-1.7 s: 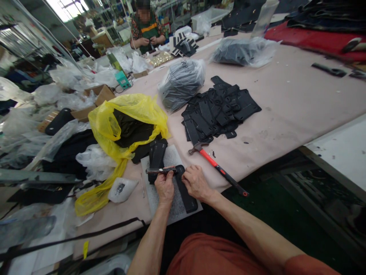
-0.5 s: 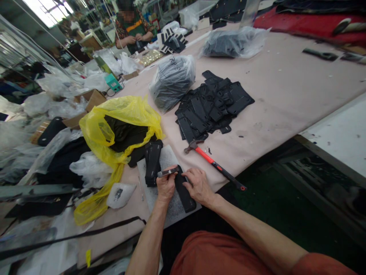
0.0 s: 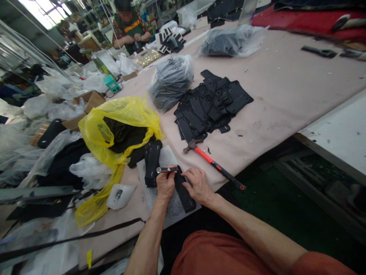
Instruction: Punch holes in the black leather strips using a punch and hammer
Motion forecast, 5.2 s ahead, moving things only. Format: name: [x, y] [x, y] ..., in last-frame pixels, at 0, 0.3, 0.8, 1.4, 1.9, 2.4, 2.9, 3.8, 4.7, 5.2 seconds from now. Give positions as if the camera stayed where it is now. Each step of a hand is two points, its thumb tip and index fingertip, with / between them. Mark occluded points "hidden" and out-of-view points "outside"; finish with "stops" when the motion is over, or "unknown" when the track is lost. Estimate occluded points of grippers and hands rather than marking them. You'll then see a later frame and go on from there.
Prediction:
red and black claw hammer: [214, 163] [214, 163] [213, 167] [204, 164] [207, 167] [210, 161] [213, 164] stops
metal hole punch: [167, 170] [171, 171] [173, 167] [175, 166] [175, 170] [170, 169] [158, 168] stops
left hand: [175, 171]/[176, 168] [176, 172]/[177, 168] [176, 172]/[178, 169] [176, 172]/[178, 170] [176, 172]/[178, 171] [174, 172]/[176, 169] [167, 169]/[169, 166] [166, 173]/[168, 169] stops
right hand: [185, 184]/[181, 177] [195, 171]/[194, 163] [208, 168]/[209, 165] [201, 172]/[200, 172] [204, 175]/[197, 170] [206, 164]/[206, 166] [183, 180]/[179, 172] [177, 170]/[176, 171] [233, 197]/[231, 194] [236, 202]/[240, 206]

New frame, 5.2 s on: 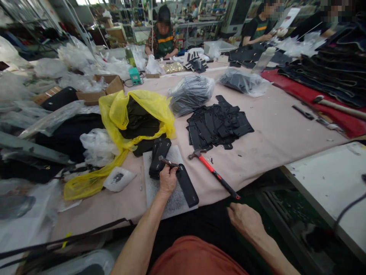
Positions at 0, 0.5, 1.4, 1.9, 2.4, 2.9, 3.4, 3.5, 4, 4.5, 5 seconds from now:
black leather strip: [187, 186] [187, 187] [186, 184] [179, 167] [180, 168] [180, 168] [180, 168] [180, 168] [180, 167] [181, 165] [178, 159]
left hand: [176, 167]/[178, 164] [175, 166]/[177, 164] [175, 166]/[176, 163] [175, 165]/[172, 161] [177, 167]/[174, 164] [180, 169]/[179, 165] [180, 168]/[177, 163] [182, 168]/[178, 163] [185, 165]/[180, 159] [178, 168]/[180, 165] [178, 169]/[180, 166]
right hand: [231, 208]/[232, 213] [183, 179]/[180, 175] [191, 187]/[189, 176] [185, 172]/[185, 166] [187, 181]/[187, 172] [185, 184]/[186, 171] [185, 185]/[185, 171] [185, 185]/[186, 172] [185, 184]/[185, 172] [187, 180]/[186, 169] [183, 174]/[184, 163]

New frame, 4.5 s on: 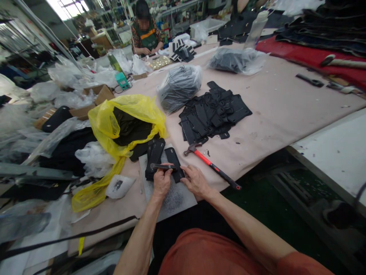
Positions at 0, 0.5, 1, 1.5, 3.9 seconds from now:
red and black claw hammer: [212, 164] [212, 164] [212, 164] [212, 164] [243, 136]
metal hole punch: [163, 167] [163, 168] [165, 168] [169, 167] [175, 162]
black leather strip: [174, 164] [171, 159] stops
right hand: [182, 179]/[180, 168] [178, 173]/[177, 162] [179, 173]/[177, 162] [179, 173]/[177, 162] [223, 145]/[222, 152]

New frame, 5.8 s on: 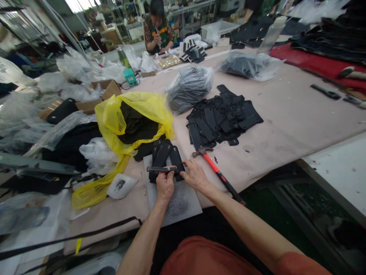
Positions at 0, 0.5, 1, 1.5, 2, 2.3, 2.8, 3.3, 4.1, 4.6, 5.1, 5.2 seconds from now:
metal hole punch: [162, 169] [155, 174] [157, 173] [160, 173] [161, 173] [162, 173] [160, 173] [162, 167] [170, 164] [172, 161] [177, 160] [177, 159]
black leather strip: [177, 163] [182, 162] [162, 157] stops
black leather strip: hidden hidden hidden [162, 156] [168, 153] [185, 149] [183, 182] stops
left hand: [172, 170]/[174, 168] [162, 173]/[165, 171] [164, 174]/[166, 171] [165, 175]/[167, 171] [166, 175]/[168, 172] [166, 175]/[168, 171] [167, 174]/[169, 171] [170, 170]/[172, 167] [177, 164]/[179, 162] stops
right hand: [182, 172]/[182, 164] [191, 170]/[187, 168] [206, 128]/[210, 124] [169, 150]/[171, 155] [173, 141]/[175, 141] [190, 138]/[189, 140] [185, 164]/[184, 166] [181, 182]/[185, 166] [182, 181]/[185, 165] [182, 181]/[185, 165] [211, 172]/[213, 165] [215, 173]/[216, 170]

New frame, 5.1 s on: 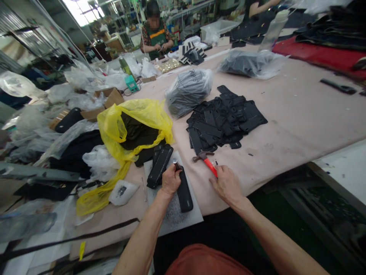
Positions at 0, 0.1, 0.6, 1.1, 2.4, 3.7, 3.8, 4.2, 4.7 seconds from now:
red and black claw hammer: [218, 176] [219, 178] [235, 139] [231, 143] [218, 174] stops
metal hole punch: [176, 166] [176, 165] [178, 162] [177, 163] [173, 163] [164, 174] stops
left hand: [178, 170]/[180, 167] [178, 171]/[180, 168] [178, 171]/[180, 169] [178, 171]/[179, 170] [176, 167]/[177, 165] [171, 179]/[174, 176] stops
right hand: [211, 177]/[213, 170] [216, 179]/[217, 176] [226, 146]/[224, 154] [209, 162]/[215, 168] [182, 190]/[184, 173] [189, 173]/[186, 174] [200, 177]/[197, 173] [276, 219]/[270, 213] [187, 208]/[186, 185]

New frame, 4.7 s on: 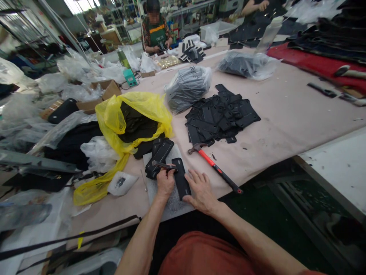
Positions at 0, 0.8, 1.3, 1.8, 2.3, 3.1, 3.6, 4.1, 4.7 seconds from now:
red and black claw hammer: [214, 166] [214, 166] [214, 166] [214, 166] [214, 166] [216, 158] [238, 139] [221, 157] [211, 168]
metal hole punch: [164, 166] [163, 167] [167, 169] [167, 169] [175, 167] [179, 165] [178, 163] [179, 165] [173, 163]
black leather strip: [181, 180] [175, 161] [176, 159] [176, 158] [176, 158] stops
right hand: [186, 195]/[186, 175] [181, 176]/[182, 163] [182, 176]/[182, 163] [182, 176]/[182, 163] [185, 174]/[185, 163] [215, 158]/[215, 165] [224, 158]/[225, 163] unknown

